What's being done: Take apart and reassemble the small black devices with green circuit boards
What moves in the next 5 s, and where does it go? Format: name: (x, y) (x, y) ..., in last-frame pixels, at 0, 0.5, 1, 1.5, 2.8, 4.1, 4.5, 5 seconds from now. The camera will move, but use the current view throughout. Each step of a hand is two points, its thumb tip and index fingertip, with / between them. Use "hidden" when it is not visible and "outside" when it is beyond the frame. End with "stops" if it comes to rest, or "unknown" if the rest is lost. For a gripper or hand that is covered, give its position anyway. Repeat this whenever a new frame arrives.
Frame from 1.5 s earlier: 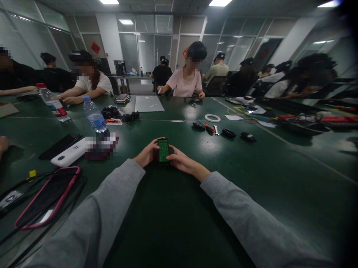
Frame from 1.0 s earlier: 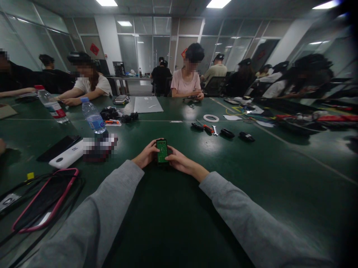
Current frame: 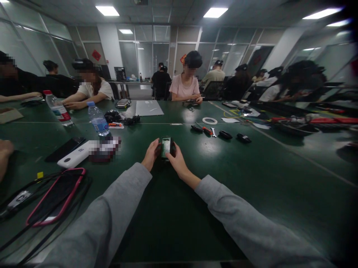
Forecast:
black plastic device casing: (169, 147) (176, 145) (173, 147) (167, 147) (167, 146) (166, 145) (167, 144) (169, 143)
left hand: (158, 141)/(160, 139) (165, 148)/(163, 140) (166, 149)/(164, 141) (162, 145)/(164, 140) (161, 142)/(166, 143) stops

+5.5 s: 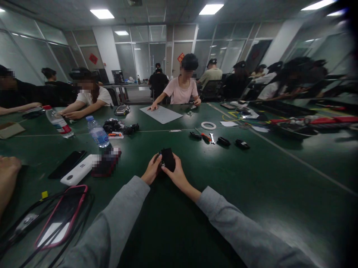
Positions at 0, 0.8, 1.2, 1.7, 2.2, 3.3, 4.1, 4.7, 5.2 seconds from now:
green circuit board with small display: (162, 163) (161, 158) (160, 159) (159, 160) (158, 162) (155, 161) (155, 162) (158, 163) (161, 164)
left hand: (162, 156)/(163, 153) (156, 154)/(160, 153) (156, 154)/(161, 153) (153, 153)/(162, 154) (150, 152)/(163, 154) (149, 152)/(161, 153) (150, 151)/(162, 153) (153, 152)/(165, 154) (154, 152)/(166, 156)
right hand: (165, 167)/(173, 153) (174, 160)/(180, 152) (176, 158)/(178, 153) (175, 160)/(179, 152) (174, 161)/(179, 151) (170, 166)/(175, 152) (178, 156)/(176, 153) (169, 160)/(170, 154) (170, 153)/(170, 154)

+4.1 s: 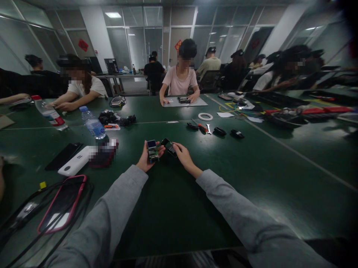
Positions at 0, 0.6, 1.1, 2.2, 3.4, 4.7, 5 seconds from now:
right hand: (175, 145)/(173, 143) (166, 149)/(167, 144) (166, 142)/(166, 143) (158, 144)/(159, 141) (160, 149)/(156, 147) (157, 150)/(155, 147) (156, 151)/(153, 146)

